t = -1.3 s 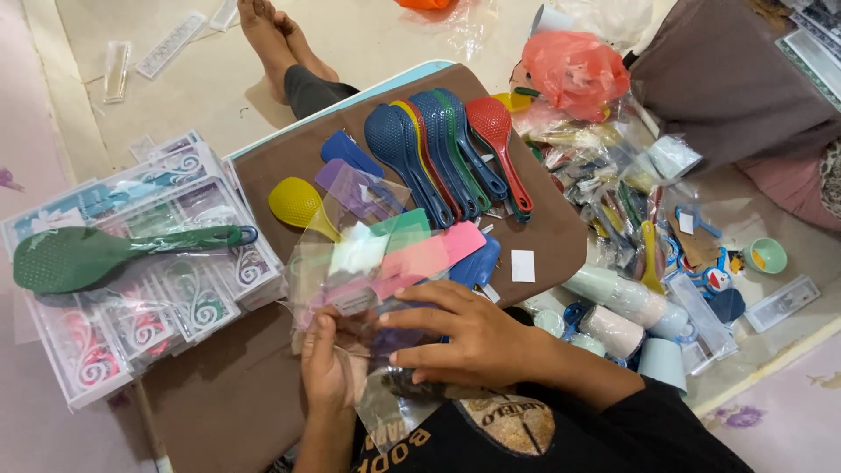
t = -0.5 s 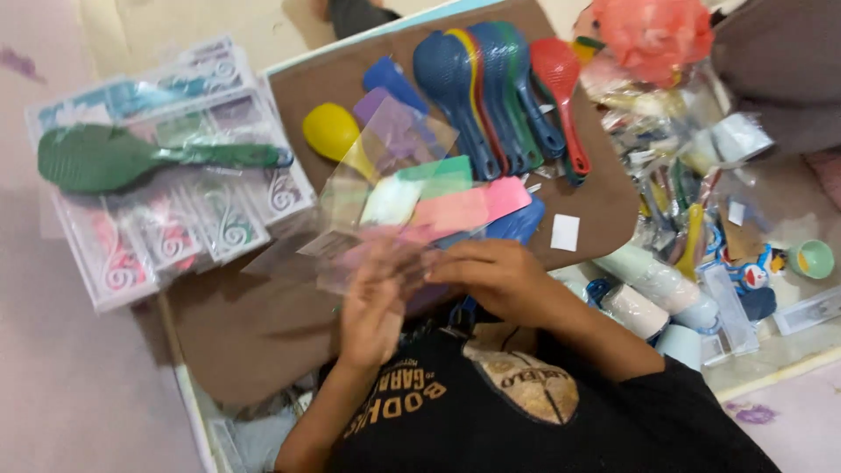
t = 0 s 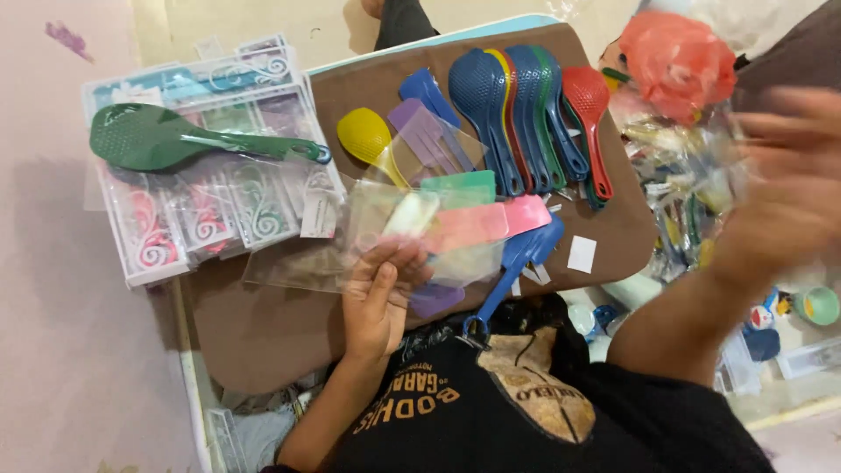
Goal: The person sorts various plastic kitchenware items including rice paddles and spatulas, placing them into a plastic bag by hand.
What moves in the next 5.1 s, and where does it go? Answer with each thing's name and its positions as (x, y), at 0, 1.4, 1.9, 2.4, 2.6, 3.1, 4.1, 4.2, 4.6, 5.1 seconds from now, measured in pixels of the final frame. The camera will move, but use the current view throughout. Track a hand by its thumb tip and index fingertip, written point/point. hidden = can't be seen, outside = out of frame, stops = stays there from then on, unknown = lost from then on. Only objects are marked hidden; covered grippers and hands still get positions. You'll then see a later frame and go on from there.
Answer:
red rice paddle: (590, 121) (725, 62) (451, 390) (476, 192) (469, 216) (415, 240) (434, 242) (425, 251) (403, 253) (394, 256)
clear plastic bag with white label: (335, 250) (300, 254) (238, 256) (239, 254) (241, 255) (333, 253) (399, 262) (400, 261) (406, 261) (399, 263)
left hand: (389, 268)/(393, 246) (361, 265)/(363, 238) (277, 257)/(267, 229) (277, 260)/(267, 234) (277, 259)/(268, 233) (377, 261)/(372, 240) (343, 255)/(368, 227) (347, 255)/(377, 224) (378, 263)/(404, 226) (365, 269)/(389, 227)
right hand: (797, 162)/(794, 102) (756, 213)/(756, 199) (520, 292)/(504, 280) (579, 263)/(600, 247) (580, 279)/(599, 261) (522, 284)/(531, 267) (543, 277)/(554, 277) (536, 277)/(544, 271) (541, 277)/(564, 249) (532, 279)/(536, 241)

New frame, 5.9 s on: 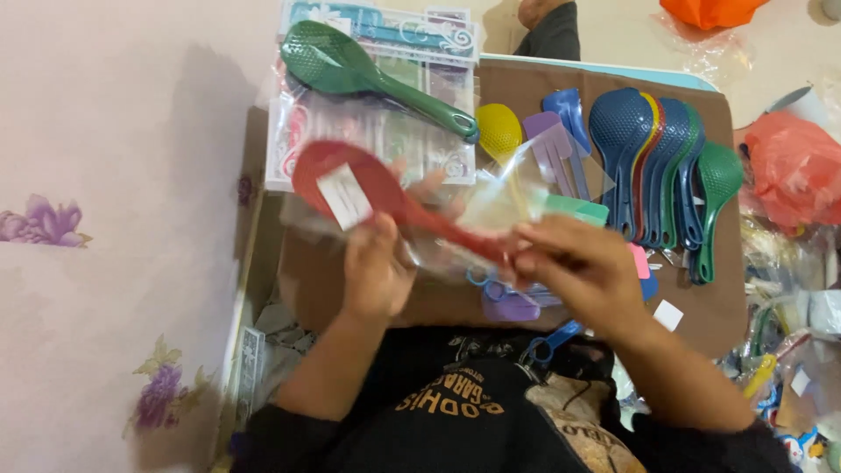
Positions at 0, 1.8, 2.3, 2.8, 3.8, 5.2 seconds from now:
red rice paddle: (389, 201) (374, 84) stops
clear plastic bag with white label: (392, 210) (374, 86) stops
clear plastic bag: (515, 197) (515, 197) (515, 197) (515, 197) (525, 239) (520, 343)
left hand: (376, 225)/(398, 230) (580, 351)/(602, 319) (564, 318)/(578, 277) (512, 277)/(524, 234) (518, 272)/(534, 258) (533, 348)/(529, 308)

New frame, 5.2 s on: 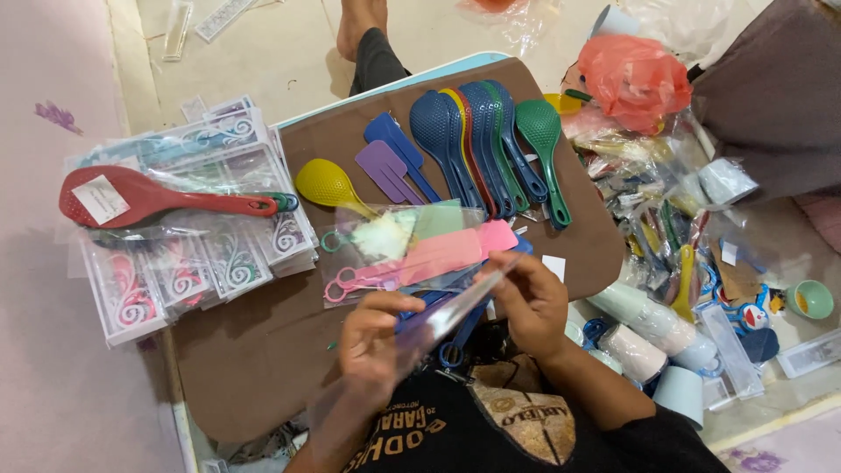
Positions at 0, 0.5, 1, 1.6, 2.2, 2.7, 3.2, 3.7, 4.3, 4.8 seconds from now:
green rice paddle: (544, 148) (544, 148) (544, 148) (546, 150) (640, 189) (631, 276) (542, 302) (599, 273) (616, 274) (626, 275)
clear plastic bag: (407, 348) (358, 349) (374, 370) (400, 358) (406, 358) (418, 357) (435, 348) (460, 331) (487, 340) (486, 334)
left hand: (413, 349)/(392, 317) (237, 397)/(238, 359) (390, 336)/(388, 335) (410, 331)/(412, 325) (416, 331)/(418, 319) (434, 339)/(439, 322) (446, 343)/(445, 304) (421, 340)/(424, 298) (420, 343)/(432, 308) (420, 343)/(426, 318)
right hand: (492, 285)/(491, 256) (452, 310)/(439, 282) (526, 226)/(537, 196) (550, 223)/(561, 189) (654, 222)/(676, 229) (699, 369)/(714, 345) (471, 341)/(461, 325) (530, 296)/(525, 286) (561, 291)/(565, 291) (584, 291)/(616, 282)

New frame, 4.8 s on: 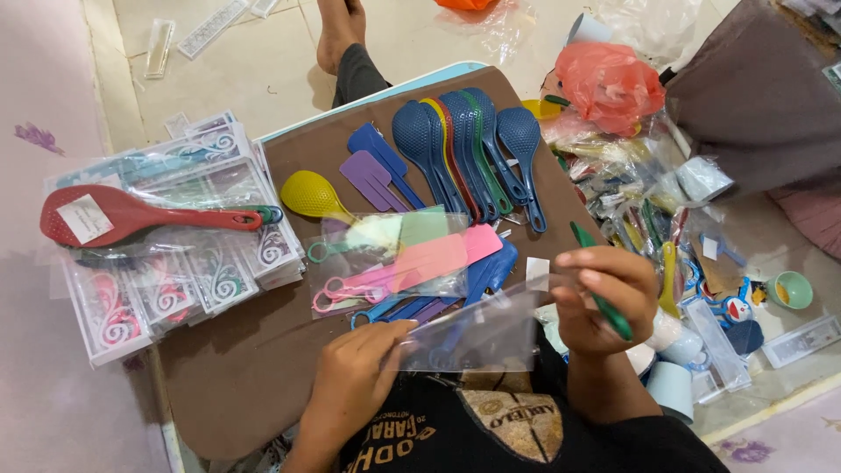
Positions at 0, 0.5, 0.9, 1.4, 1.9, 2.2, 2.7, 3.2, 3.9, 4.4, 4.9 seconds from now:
green rice paddle: (594, 269) (497, 302) (505, 299) (520, 292) (522, 295) (525, 293) (529, 301) (544, 288) (509, 260) (464, 303) (397, 285)
clear plastic bag: (467, 335) (326, 417) (320, 377) (373, 416) (398, 424) (403, 423) (372, 400) (380, 314) (313, 271) (321, 268) (361, 285)
left hand: (404, 348)/(409, 323) (438, 381)/(414, 353) (421, 351)/(418, 340) (413, 363)/(408, 343) (421, 385)/(427, 364) (427, 371)/(430, 360) (390, 333)/(409, 325) (406, 356)/(435, 348) (313, 290)/(350, 261) (326, 286)/(358, 257) (387, 296)/(404, 266)
right hand: (558, 287)/(587, 277) (435, 372)/(437, 344) (452, 357)/(450, 342) (469, 332)/(463, 322) (470, 361)/(468, 351) (480, 360)/(470, 347) (486, 377)/(483, 373) (477, 333)/(476, 294) (614, 375)/(590, 331) (577, 379)/(548, 348) (540, 342)/(542, 283)

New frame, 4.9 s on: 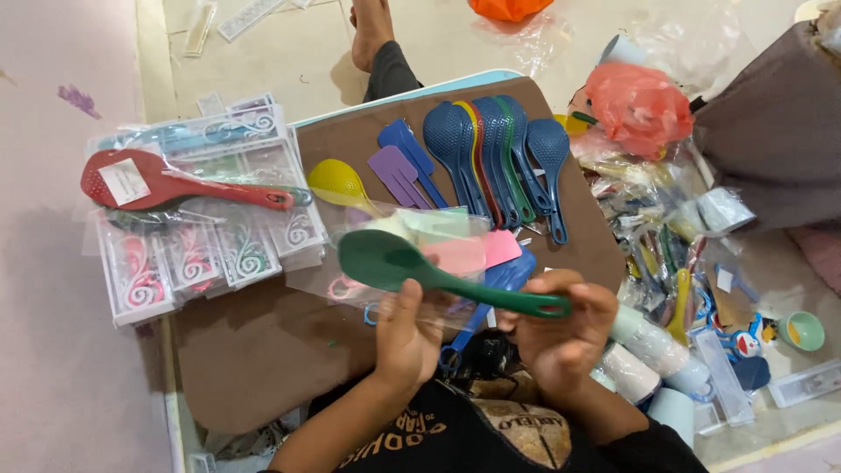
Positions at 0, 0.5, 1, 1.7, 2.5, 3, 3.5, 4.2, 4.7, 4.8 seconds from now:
green rice paddle: (428, 276) (404, 256) (376, 260) (367, 270) (390, 250) (387, 244) (369, 251) (361, 258) (409, 225) (395, 231)
clear plastic bag: (388, 273) (404, 257) (382, 267) (385, 275) (383, 248) (389, 242) (386, 257) (368, 262) (413, 232) (409, 255)
left hand: (413, 286)/(431, 259) (450, 308)/(467, 286) (435, 314)/(445, 277) (440, 322)/(449, 294) (453, 319)/(467, 287) (436, 315)/(450, 285) (451, 331)/(447, 288) (449, 332)/(418, 256) (420, 302)/(426, 258) (346, 281)/(413, 256)
right hand: (569, 347)/(577, 288) (498, 335)/(521, 328) (492, 336)/(494, 324) (482, 333)/(473, 322) (483, 330)/(471, 315) (472, 350)/(463, 322) (476, 348)/(474, 331) (482, 302)/(481, 288) (502, 266)/(504, 279) (484, 282)/(491, 285)

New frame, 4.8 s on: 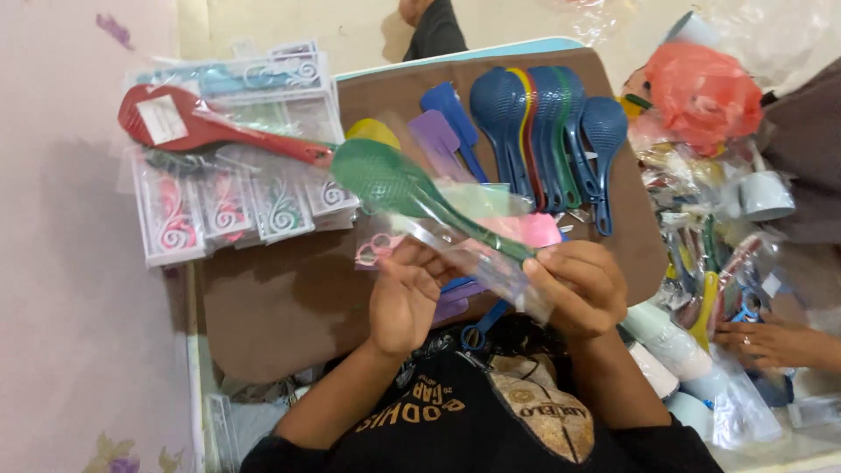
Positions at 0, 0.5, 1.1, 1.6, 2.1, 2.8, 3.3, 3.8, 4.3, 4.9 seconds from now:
green rice paddle: (427, 204) (435, 228) (431, 240) (433, 246) (448, 247) (445, 262) (440, 252) (473, 252) (470, 244) (465, 282)
clear plastic bag: (440, 230) (439, 253) (435, 248) (433, 251) (447, 257) (445, 270) (443, 273) (475, 283) (478, 269) (481, 305)
left hand: (373, 250)/(442, 232) (379, 240)/(438, 224) (438, 257)/(440, 219) (441, 257)/(448, 225) (458, 263)/(469, 258) (453, 275)/(460, 265) (436, 265)/(440, 254) (445, 292)/(421, 232) (454, 278)/(475, 269) (449, 308)/(444, 305)
right hand: (515, 266)/(523, 270) (542, 247)/(533, 267) (521, 265)/(527, 216) (529, 246)/(522, 258) (548, 251)/(538, 257) (533, 267)/(525, 267) (542, 282)/(521, 283) (551, 288)/(533, 280) (549, 277)/(539, 267) (537, 301)/(539, 284)

